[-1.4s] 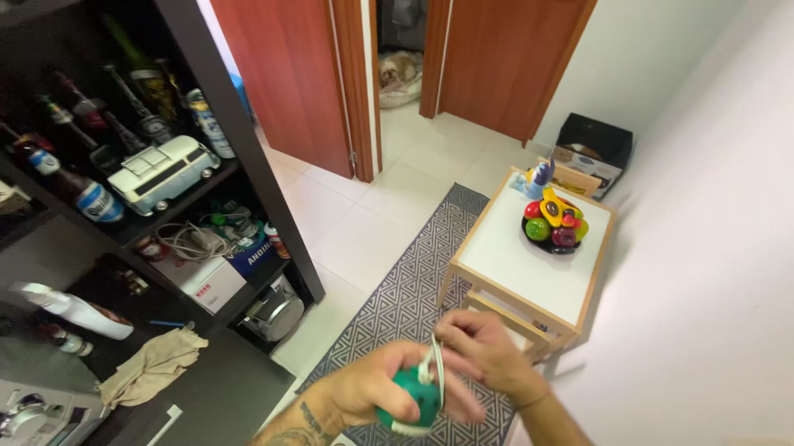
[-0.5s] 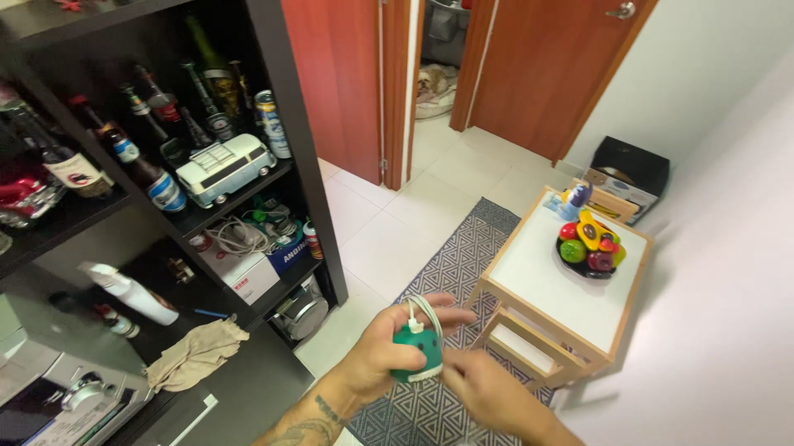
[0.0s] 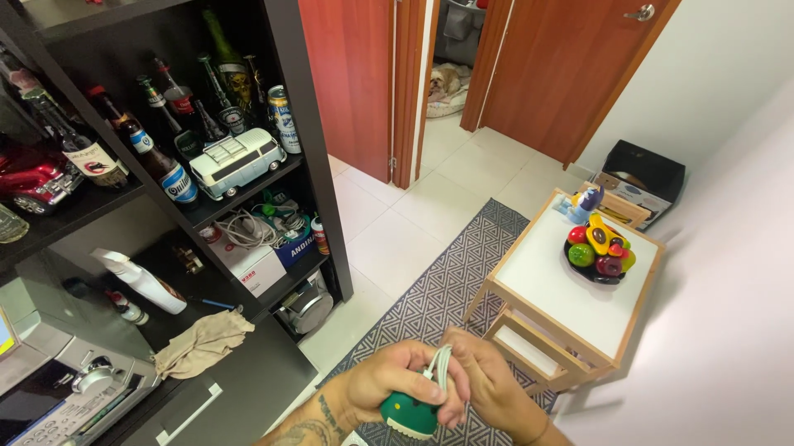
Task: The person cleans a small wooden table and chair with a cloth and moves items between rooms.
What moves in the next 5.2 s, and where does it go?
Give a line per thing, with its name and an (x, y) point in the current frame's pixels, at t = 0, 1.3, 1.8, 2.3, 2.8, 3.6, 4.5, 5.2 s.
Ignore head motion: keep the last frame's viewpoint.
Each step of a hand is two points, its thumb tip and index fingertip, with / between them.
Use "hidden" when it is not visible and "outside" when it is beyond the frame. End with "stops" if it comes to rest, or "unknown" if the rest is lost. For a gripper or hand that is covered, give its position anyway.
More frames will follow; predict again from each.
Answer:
green charger with white cable: (413, 406) (440, 353) (406, 361) (352, 353) (199, 407) (137, 426) (122, 423) (166, 351)
left hand: (437, 393)/(462, 395) (426, 340)/(422, 336) (408, 351)/(409, 353) (327, 343)/(336, 357) (176, 408)/(180, 430) (115, 418)/(130, 426) (138, 405)/(140, 419) (240, 378)/(234, 374)
right hand: (453, 341)/(444, 372) (434, 381)/(432, 360) (476, 329)/(468, 304) (371, 349)/(355, 345) (204, 414)/(199, 405) (118, 420)/(125, 406) (107, 414)/(115, 411) (318, 331)/(316, 326)

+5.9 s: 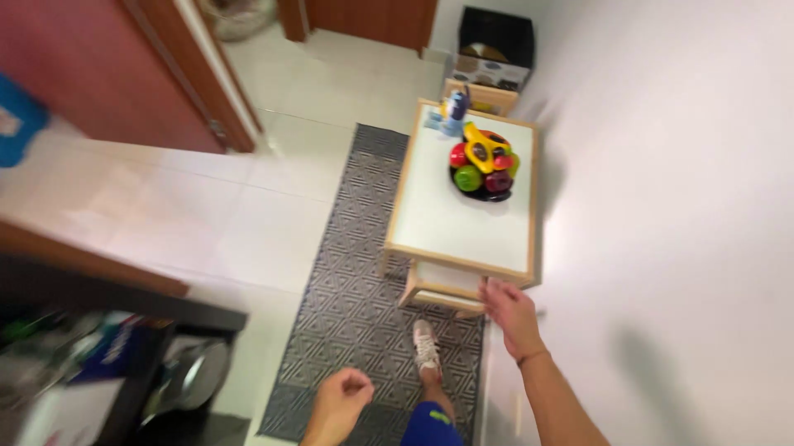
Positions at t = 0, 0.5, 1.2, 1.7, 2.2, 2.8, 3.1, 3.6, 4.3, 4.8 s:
black bowl of artificial fruit: (483, 165) (483, 165) (480, 191) (454, 225) (343, 290) outside outside outside hidden hidden
right hand: (489, 287)/(485, 283) (498, 222)/(499, 230) (520, 235)/(510, 226) (510, 262)/(490, 246) (384, 237)/(377, 238) outside outside outside unknown

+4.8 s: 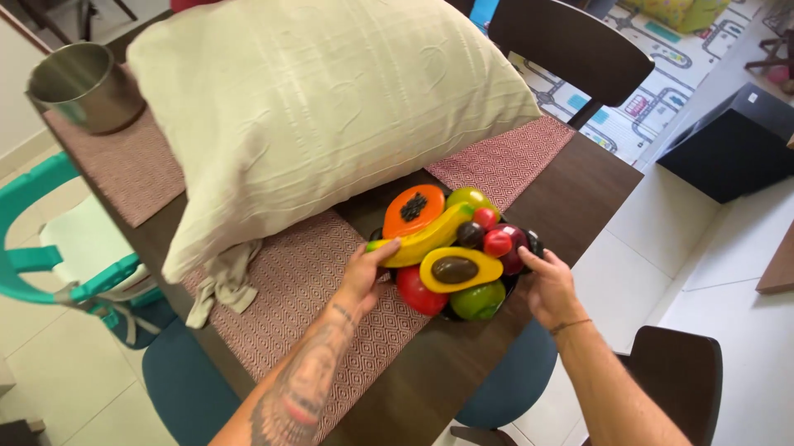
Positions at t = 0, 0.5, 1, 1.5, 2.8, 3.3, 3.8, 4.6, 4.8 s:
black bowl of artificial fruit: (449, 253) (457, 238) (457, 256) hidden hidden hidden hidden hidden hidden
left hand: (402, 240)/(387, 241) (413, 216)/(395, 223) outside outside outside unknown
right hand: (519, 244)/(523, 246) (526, 233)/(530, 236) outside outside outside outside outside unknown

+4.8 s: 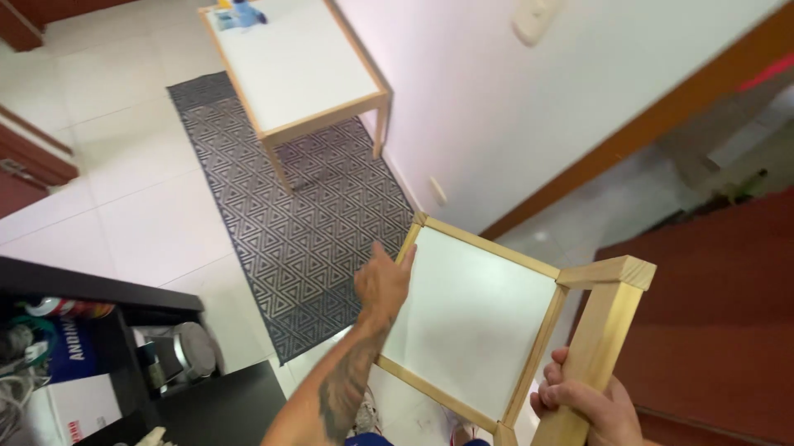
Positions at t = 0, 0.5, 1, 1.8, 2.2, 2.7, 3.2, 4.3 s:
small wooden chair with white seat: (481, 328) (604, 293) (683, 287) (706, 295) (635, 296) (615, 315) (647, 322) (598, 248)
left hand: (412, 249)/(384, 257) (465, 301)/(457, 317) (541, 403)/(532, 390) outside outside outside outside (346, 325)/(341, 320)
right hand: (556, 391)/(558, 354) (635, 303)/(632, 302) (700, 315)/(705, 317) (753, 283)/(732, 267) (693, 272)/(665, 254) (702, 289)/(668, 246) (729, 284)/(684, 256) (392, 314)/(383, 291)

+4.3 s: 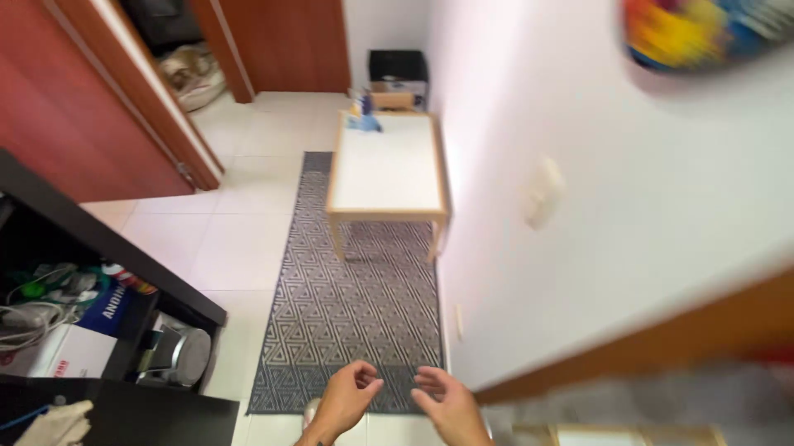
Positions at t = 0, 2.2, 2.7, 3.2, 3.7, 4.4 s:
blue cartoon dog toy: (362, 114) (368, 162) (284, 220) (159, 345) outside outside
left hand: (378, 385)/(376, 379) (344, 229)/(341, 229) (242, 227)/(238, 232) (178, 368)/(142, 388) outside (124, 444)/outside
right hand: (416, 395)/(418, 373) (370, 135)/(375, 128) (277, 199)/(253, 168) (129, 314)/(92, 290) (25, 431)/outside outside

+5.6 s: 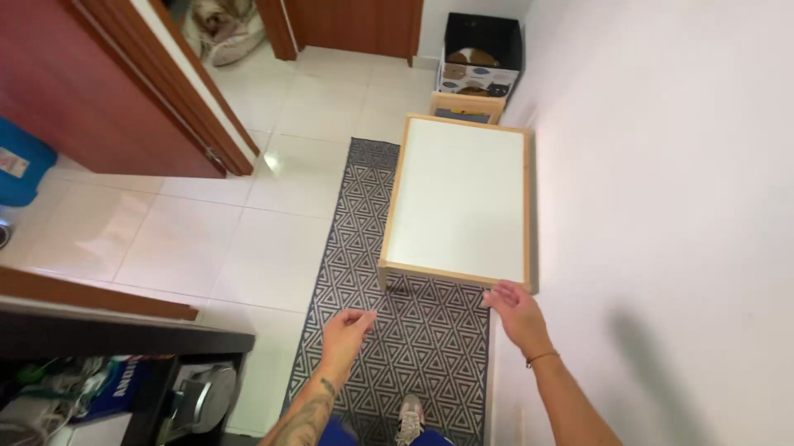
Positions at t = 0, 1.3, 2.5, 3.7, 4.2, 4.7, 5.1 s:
small wooden table with white top: (459, 201) (468, 227) (354, 249) (354, 249) (354, 249) (460, 210) (452, 201)
beige cloth: outside outside outside outside (421, 315) (462, 235) (463, 168)
left hand: (370, 315)/(370, 321) (398, 232)/(396, 243) outside outside (367, 354)/(368, 349) (376, 260)/(368, 274) (368, 257)/(371, 269)
right hand: (489, 297)/(497, 286) (540, 240)/(534, 255) (284, 390)/(278, 374) outside (434, 312)/(431, 300) (449, 243)/(459, 232) (458, 181)/(458, 167)

